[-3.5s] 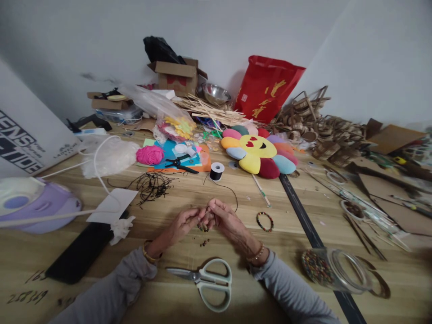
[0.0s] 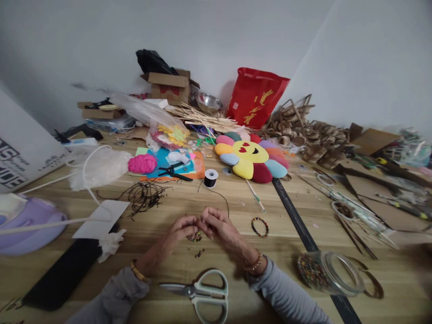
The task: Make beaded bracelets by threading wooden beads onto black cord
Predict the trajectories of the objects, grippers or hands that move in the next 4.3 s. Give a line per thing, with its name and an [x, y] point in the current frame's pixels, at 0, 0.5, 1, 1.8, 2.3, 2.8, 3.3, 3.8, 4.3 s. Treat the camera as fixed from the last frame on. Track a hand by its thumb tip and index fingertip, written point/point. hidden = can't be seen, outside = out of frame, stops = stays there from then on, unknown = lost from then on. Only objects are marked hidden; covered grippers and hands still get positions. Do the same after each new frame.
multicolored wooden bead bracelet: [195, 234] [194, 240] [197, 238] [194, 230] [190, 226] [189, 224] [189, 224] [190, 225] [191, 227]
white-handled scissors: [196, 292] [196, 292] [196, 292] [196, 292] [196, 292] [197, 295] [224, 239] [214, 232] [214, 230]
strand of black cord: [227, 206] [227, 208] [228, 208] [228, 211] [228, 212] [228, 218] [228, 215] [228, 208] [227, 209]
left hand: [198, 231]/[203, 233] [199, 234]/[200, 237] [202, 232]/[203, 233] [197, 227]/[192, 227] [194, 222]/[193, 218] stops
right hand: [204, 214]/[206, 224] [200, 218]/[202, 230] [204, 211]/[203, 221] [198, 226]/[197, 229] [201, 251]/[198, 241] [215, 303]/[195, 285] [218, 265]/[210, 229] [211, 243]/[213, 223] [209, 240]/[212, 221]

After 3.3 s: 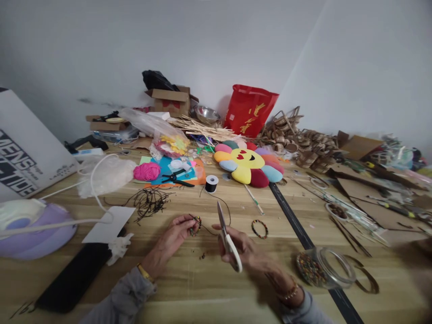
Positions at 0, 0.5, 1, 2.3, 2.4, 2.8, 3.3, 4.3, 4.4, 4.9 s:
multicolored wooden bead bracelet: [194, 225] [195, 226] [196, 228] [201, 237] [201, 237] [201, 237] [200, 235] [197, 230] [197, 230] [200, 237]
white-handled scissors: [227, 238] [218, 233] [217, 232] [215, 232] [215, 232] [215, 232] [214, 233] [222, 237] [224, 237] [223, 244]
left hand: [196, 224]/[195, 220] [195, 222]/[195, 220] [197, 224]/[197, 221] [202, 230]/[203, 227] [202, 230]/[204, 228] [202, 230]/[203, 228] [202, 228]/[202, 226] [200, 226]/[199, 220] [200, 228]/[198, 222] [203, 239]/[205, 225]
right hand: [223, 261]/[214, 229] [215, 243]/[216, 224] [212, 241]/[215, 223] [215, 239]/[214, 221] [214, 239]/[214, 221] [216, 239]/[213, 220] [213, 241]/[212, 223] [219, 249]/[217, 233] [221, 251]/[216, 235] [220, 257]/[214, 244]

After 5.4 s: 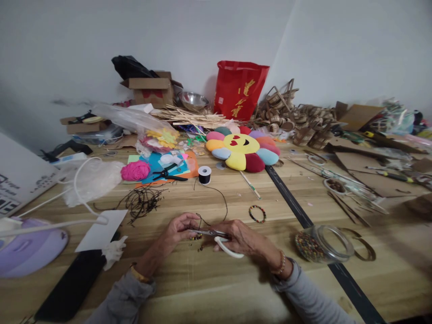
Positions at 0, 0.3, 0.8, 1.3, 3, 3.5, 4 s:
multicolored wooden bead bracelet: [194, 233] [195, 233] [191, 222] [197, 232] [255, 214] stops
white-handled scissors: [217, 235] [216, 234] [217, 222] [215, 226] [206, 227] stops
left hand: [197, 235]/[199, 220] [198, 234]/[198, 220] [189, 219]/[189, 208] [193, 221]/[193, 212] [200, 231]/[201, 226] [204, 252]/[206, 256] [205, 249]/[207, 252]
right hand: [214, 250]/[209, 239] [213, 248]/[209, 242] [223, 229]/[221, 224] [213, 233]/[211, 228] unknown

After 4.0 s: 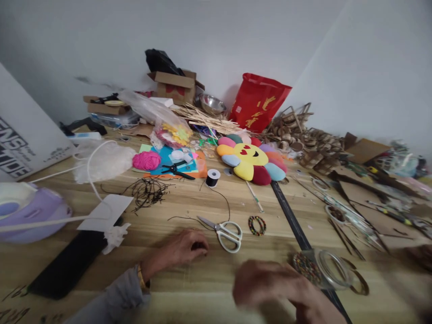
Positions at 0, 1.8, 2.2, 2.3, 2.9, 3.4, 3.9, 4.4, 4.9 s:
white-handled scissors: [220, 230] [220, 230] [220, 230] [220, 230] [220, 230] [220, 230] [247, 248] [251, 255] [251, 255]
clear plastic bead jar: [321, 269] [223, 231] [226, 232] [226, 232] [206, 236] [193, 219] [180, 204] stops
left hand: [205, 251]/[207, 254] [186, 223]/[185, 227] [174, 214]/[174, 219] [164, 204]/[167, 206] [206, 261]/[208, 215] [195, 235]/[189, 204] [186, 218]/[179, 193] stops
right hand: outside/[242, 270] [215, 250]/[222, 207] [218, 248]/[225, 210] [217, 249]/[225, 210] [199, 269]/[209, 216] [229, 237]/[223, 232] [258, 257]/[250, 250] [231, 236]/[228, 238] [226, 220]/[220, 222]

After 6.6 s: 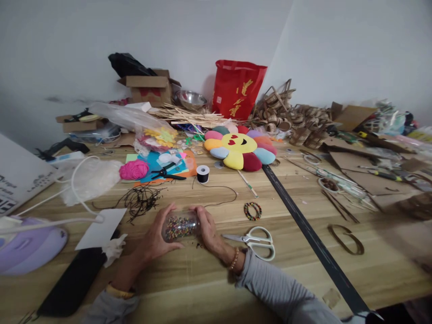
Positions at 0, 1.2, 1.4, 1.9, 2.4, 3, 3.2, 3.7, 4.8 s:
left hand: [181, 243]/[173, 204] [182, 245]/[176, 211] [180, 244]/[176, 212] [181, 243]/[176, 211] [182, 242]/[173, 211] [186, 240]/[178, 212] [186, 239]/[181, 215] [192, 237]/[186, 218] [188, 236]/[185, 217]

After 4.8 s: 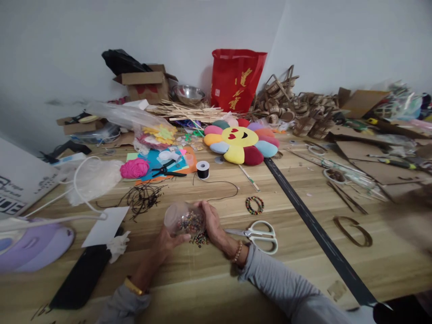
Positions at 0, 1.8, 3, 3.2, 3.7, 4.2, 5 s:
left hand: [188, 232]/[186, 213] [196, 231]/[187, 220] [197, 232]/[188, 219] stops

